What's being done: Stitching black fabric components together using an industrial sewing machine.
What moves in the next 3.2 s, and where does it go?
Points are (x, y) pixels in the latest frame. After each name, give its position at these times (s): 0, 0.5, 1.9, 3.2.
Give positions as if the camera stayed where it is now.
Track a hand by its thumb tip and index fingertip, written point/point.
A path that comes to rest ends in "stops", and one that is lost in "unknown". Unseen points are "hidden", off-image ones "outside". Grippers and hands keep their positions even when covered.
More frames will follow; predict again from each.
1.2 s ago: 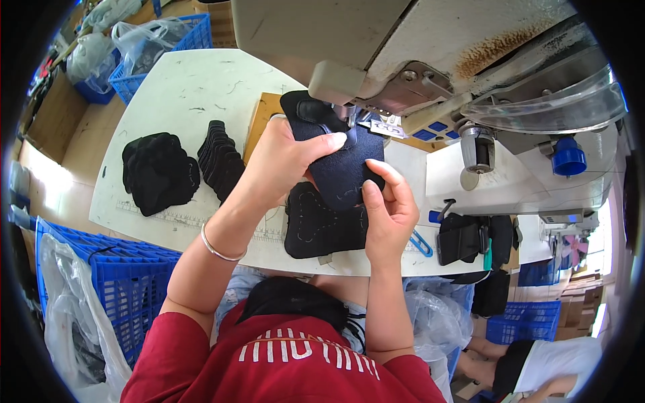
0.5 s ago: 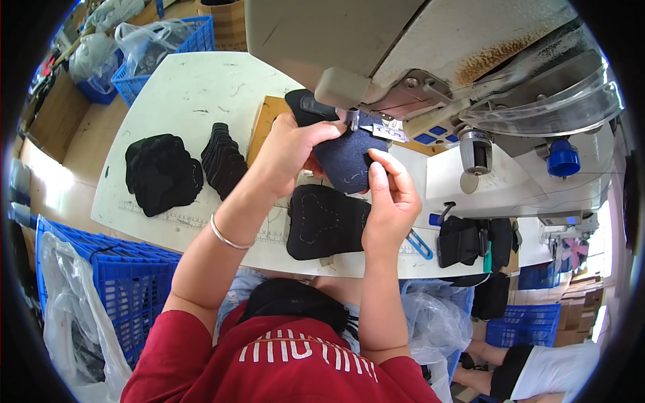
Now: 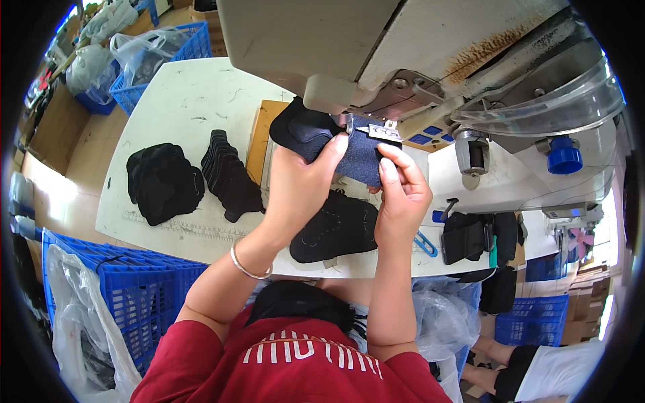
black fabric panel with stitched overlay: (335, 139) (337, 146) (313, 193) (321, 296)
left hand: (340, 135)/(339, 136) (322, 128)/(323, 134) (297, 200)/(298, 191) (317, 284)/(326, 277)
right hand: (385, 163)/(382, 147) (394, 152)/(392, 142) (367, 197)/(378, 174) (352, 284)/(344, 264)

